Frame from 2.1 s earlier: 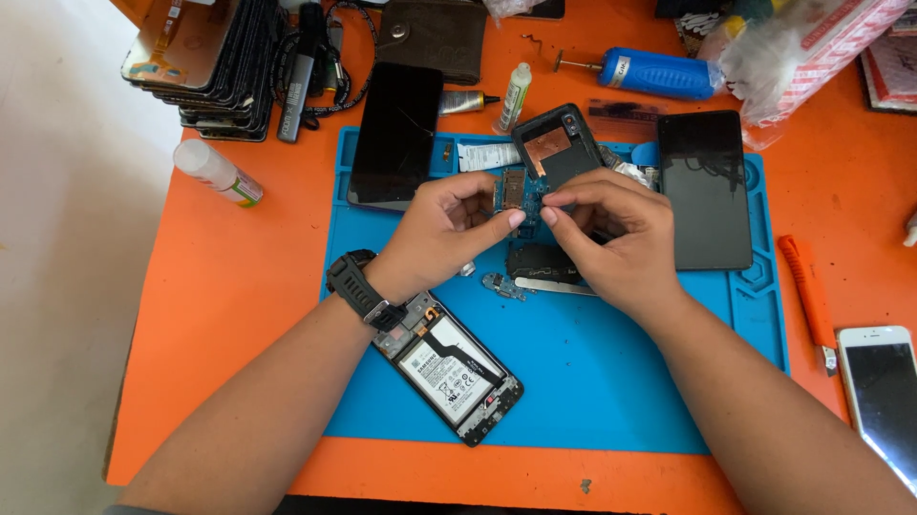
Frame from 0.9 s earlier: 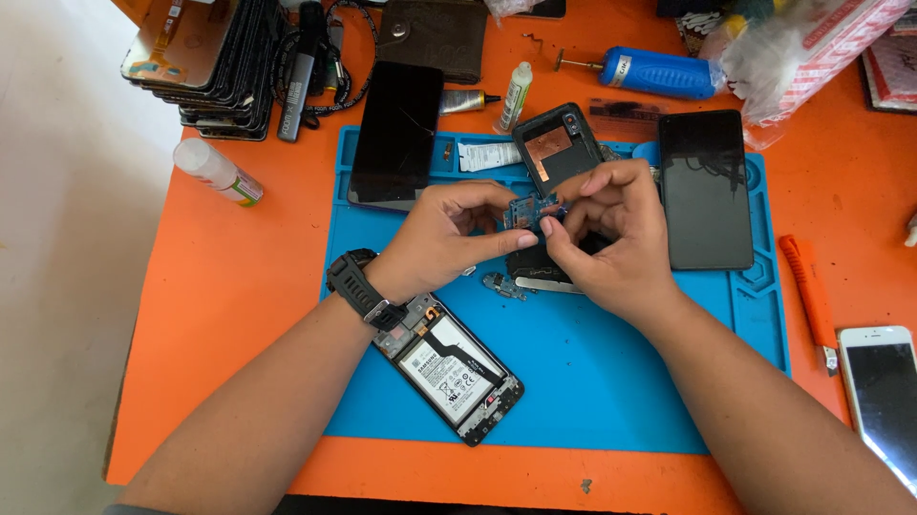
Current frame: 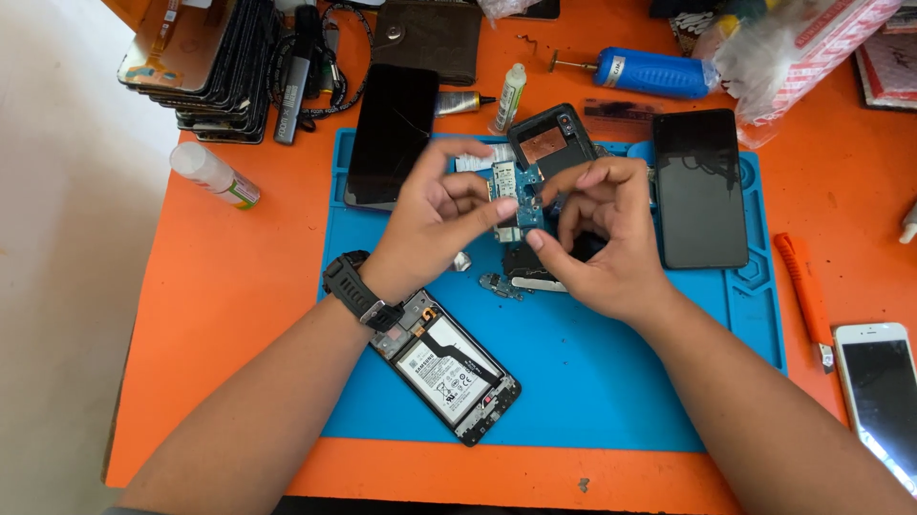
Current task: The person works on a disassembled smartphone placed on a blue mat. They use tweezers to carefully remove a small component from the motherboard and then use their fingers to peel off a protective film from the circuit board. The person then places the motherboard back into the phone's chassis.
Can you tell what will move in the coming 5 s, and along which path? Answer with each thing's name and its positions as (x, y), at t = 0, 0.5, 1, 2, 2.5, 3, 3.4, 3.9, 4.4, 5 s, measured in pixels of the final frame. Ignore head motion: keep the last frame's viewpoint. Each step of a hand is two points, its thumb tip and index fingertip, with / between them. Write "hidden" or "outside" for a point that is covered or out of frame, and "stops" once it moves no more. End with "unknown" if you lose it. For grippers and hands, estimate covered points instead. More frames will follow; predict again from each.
blue phone motherboard: (516, 199) (542, 219) (518, 211) (521, 200) (521, 200) (519, 199) (525, 190) (519, 191) (520, 203) (517, 209)
left hand: (506, 207)/(491, 152) (532, 265)/(530, 211) (515, 212)/(514, 201) (515, 209)/(518, 191) (514, 208)/(517, 192) (511, 206)/(515, 168) (513, 204)/(523, 181) (513, 204)/(524, 186) (522, 217)/(534, 201) (509, 207)/(515, 219)
right hand: (537, 232)/(587, 191) (549, 221)/(561, 209) (554, 210)/(561, 187) (567, 197)/(566, 179) (562, 200)/(564, 182) (559, 200)/(553, 187) (565, 195)/(560, 187) (571, 188)/(561, 170) (553, 204)/(555, 192) (544, 208)/(543, 205)

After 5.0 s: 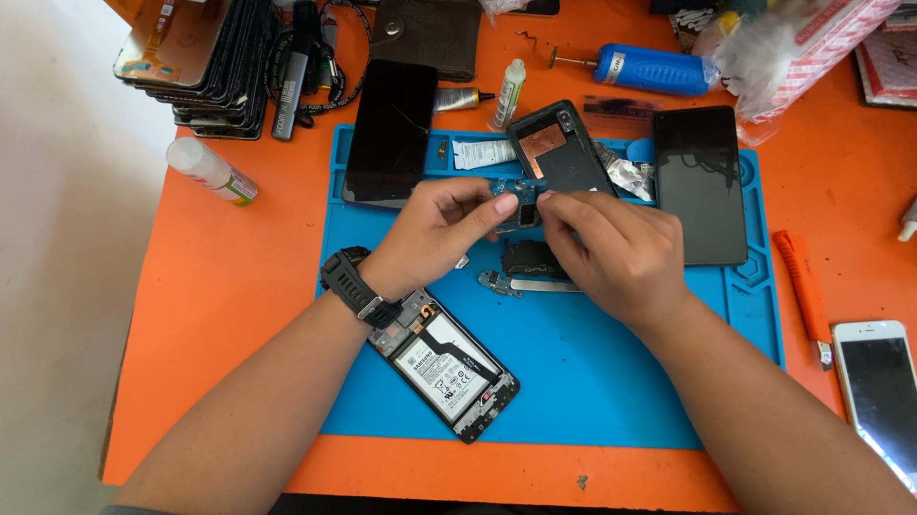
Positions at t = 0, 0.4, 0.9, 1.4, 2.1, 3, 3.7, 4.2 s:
blue phone motherboard: (517, 205) (514, 207) (513, 210) (513, 204) (509, 218) (514, 222) (516, 228) (518, 214)
left hand: (509, 202)/(515, 215) (503, 191)/(512, 213) (501, 191)/(512, 216) (497, 189)/(509, 216) (492, 188)/(505, 167) (523, 223)/(525, 209) (526, 224)/(529, 215) (521, 217)/(523, 196)
right hand: (544, 204)/(543, 201) (534, 223)/(530, 216) (534, 232)/(534, 231) (547, 210)/(549, 212) (539, 215)/(532, 206) (537, 220)/(544, 219) (541, 223)/(550, 222) (541, 219)/(541, 206)

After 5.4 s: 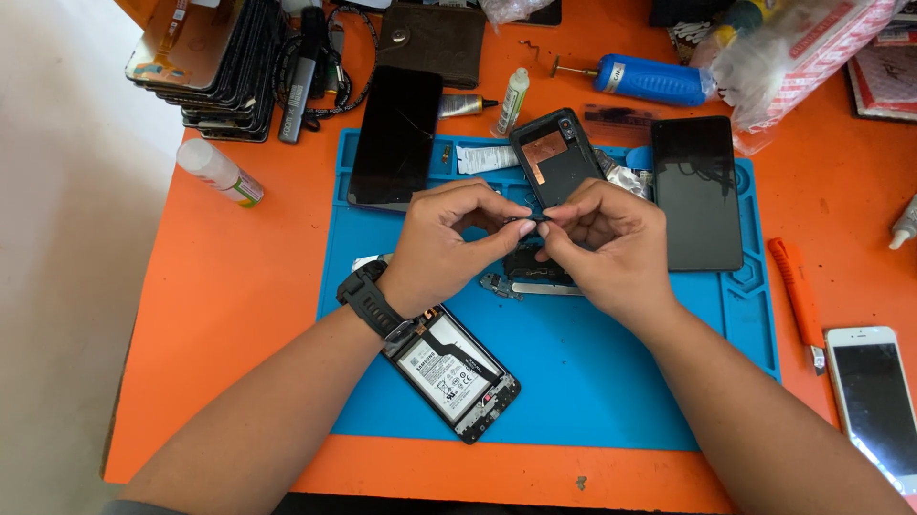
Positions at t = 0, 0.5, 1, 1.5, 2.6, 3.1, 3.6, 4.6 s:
small black camera module: hidden hidden hidden hidden (542, 215) (540, 213) (546, 209) (565, 189)
right hand: (539, 228)/(545, 220) (544, 223)/(547, 215) (547, 222)/(549, 216) (546, 224)/(551, 219) (549, 217)/(543, 213) (548, 225)/(547, 216) (551, 218)/(552, 209) (573, 193)/(565, 175)

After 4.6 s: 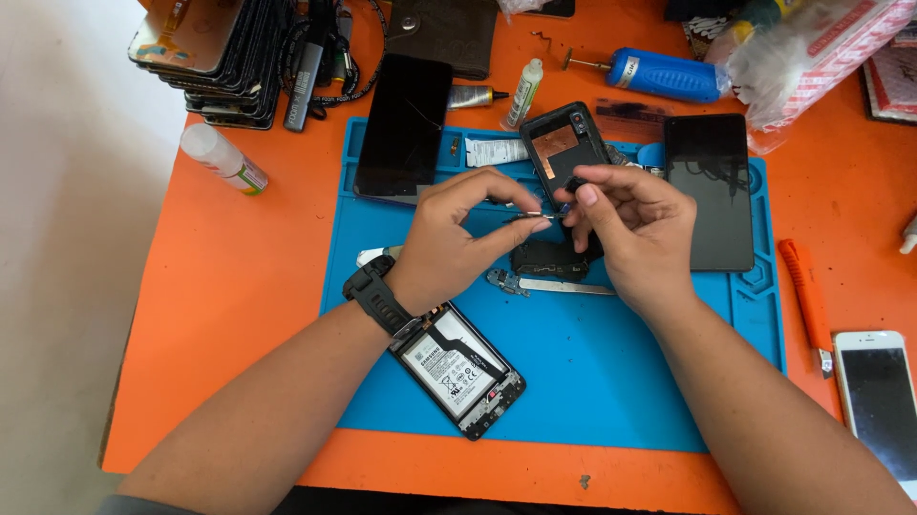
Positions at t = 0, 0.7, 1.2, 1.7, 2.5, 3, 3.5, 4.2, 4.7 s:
blue phone motherboard: (533, 215) (546, 181) (520, 137) (492, 156) (505, 176) (508, 190) (511, 189) stops
small black camera module: (576, 185) (584, 176) (574, 185) (565, 194) (576, 189) (579, 182) (568, 187) (557, 182) (554, 185)
left hand: (541, 221)/(544, 204) (543, 214)/(548, 206) (517, 183)/(502, 144) (516, 180)/(516, 151) (527, 196)/(508, 162) (523, 199)/(513, 178) (526, 199)/(515, 177) (512, 190)/(512, 171) (512, 194)/(516, 173)
right hand: (584, 189)/(576, 170) (586, 187)/(585, 172) (579, 196)/(582, 185) (569, 201)/(571, 192) (573, 198)/(585, 168) (580, 190)/(582, 165) (572, 194)/(576, 181) (569, 193)/(563, 178) (558, 198)/(565, 179)

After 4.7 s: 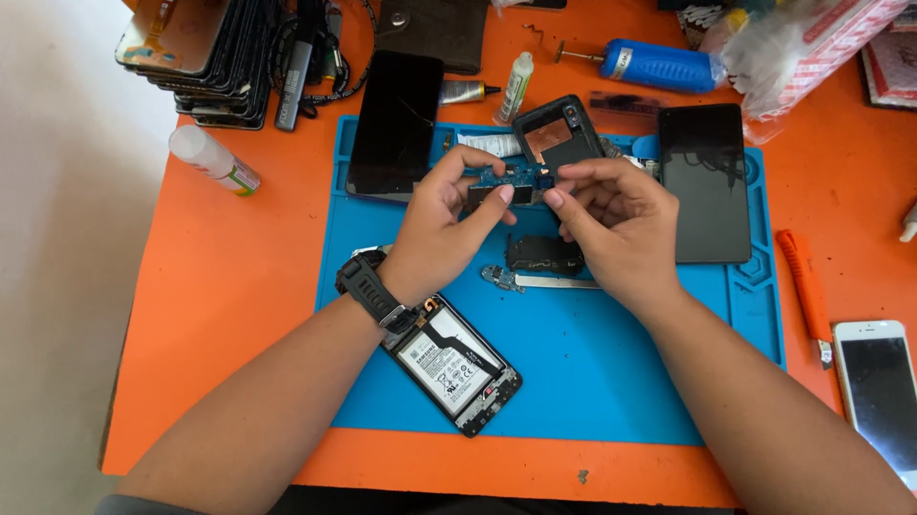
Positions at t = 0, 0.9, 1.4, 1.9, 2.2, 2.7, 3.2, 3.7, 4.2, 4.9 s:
blue phone motherboard: (509, 187) (514, 206) (515, 210) (513, 215) (513, 216) (514, 207) (514, 208) (511, 213) (518, 207) (540, 182)
small black camera module: (547, 180) (540, 193) (539, 202) (542, 204) (542, 208) (538, 201) (543, 205) hidden hidden hidden
left hand: (504, 190)/(507, 169) (534, 219)/(533, 191) (534, 217)/(535, 197) (532, 211)/(539, 202) (532, 212)/(537, 210) (527, 204)/(534, 189) (529, 210)/(540, 192) (536, 223)/(538, 197) (534, 218)/(525, 179) (522, 199)/(521, 175)
right hand: (552, 194)/(558, 174) (552, 196)/(555, 189) (544, 209)/(548, 194) (547, 212)/(549, 200) (546, 216)/(546, 205) (543, 211)/(544, 197) (553, 206)/(554, 207) (542, 216)/(549, 218) (555, 205)/(557, 206) (579, 181)/(593, 148)

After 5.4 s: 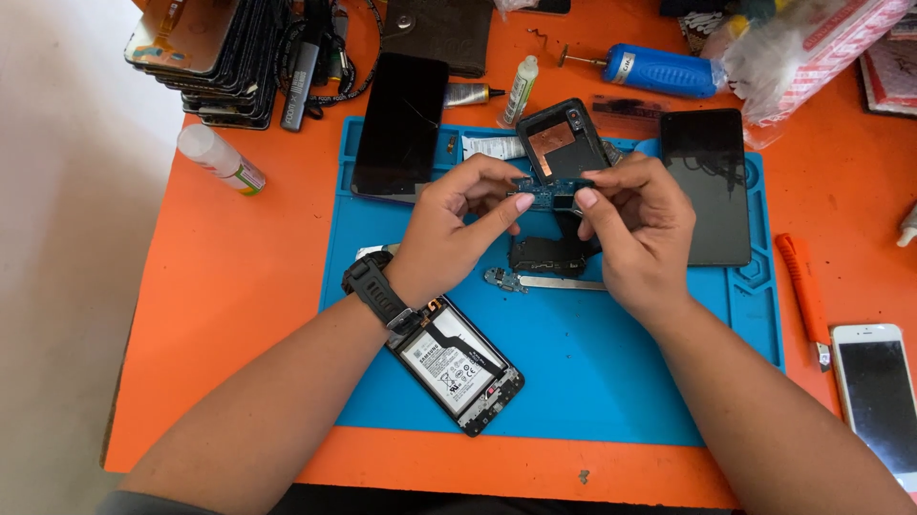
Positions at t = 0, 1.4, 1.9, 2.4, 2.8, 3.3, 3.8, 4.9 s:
blue phone motherboard: (547, 193) (532, 183) (520, 194) (515, 197) (514, 191) (528, 184) (535, 192) (534, 194)
left hand: (527, 202)/(530, 181) (527, 207)/(505, 164) (532, 208)/(530, 177) (531, 211)/(537, 189) (523, 199)/(518, 180) (525, 201)/(519, 174) (529, 210)/(529, 184) (527, 205)/(529, 183)
right hand: (588, 188)/(590, 181) (566, 196)/(575, 174) (556, 199)/(551, 191) (553, 206)/(545, 202) (543, 213)/(539, 194) (563, 192)/(579, 163) (561, 194)/(564, 178) (569, 197)/(573, 192)

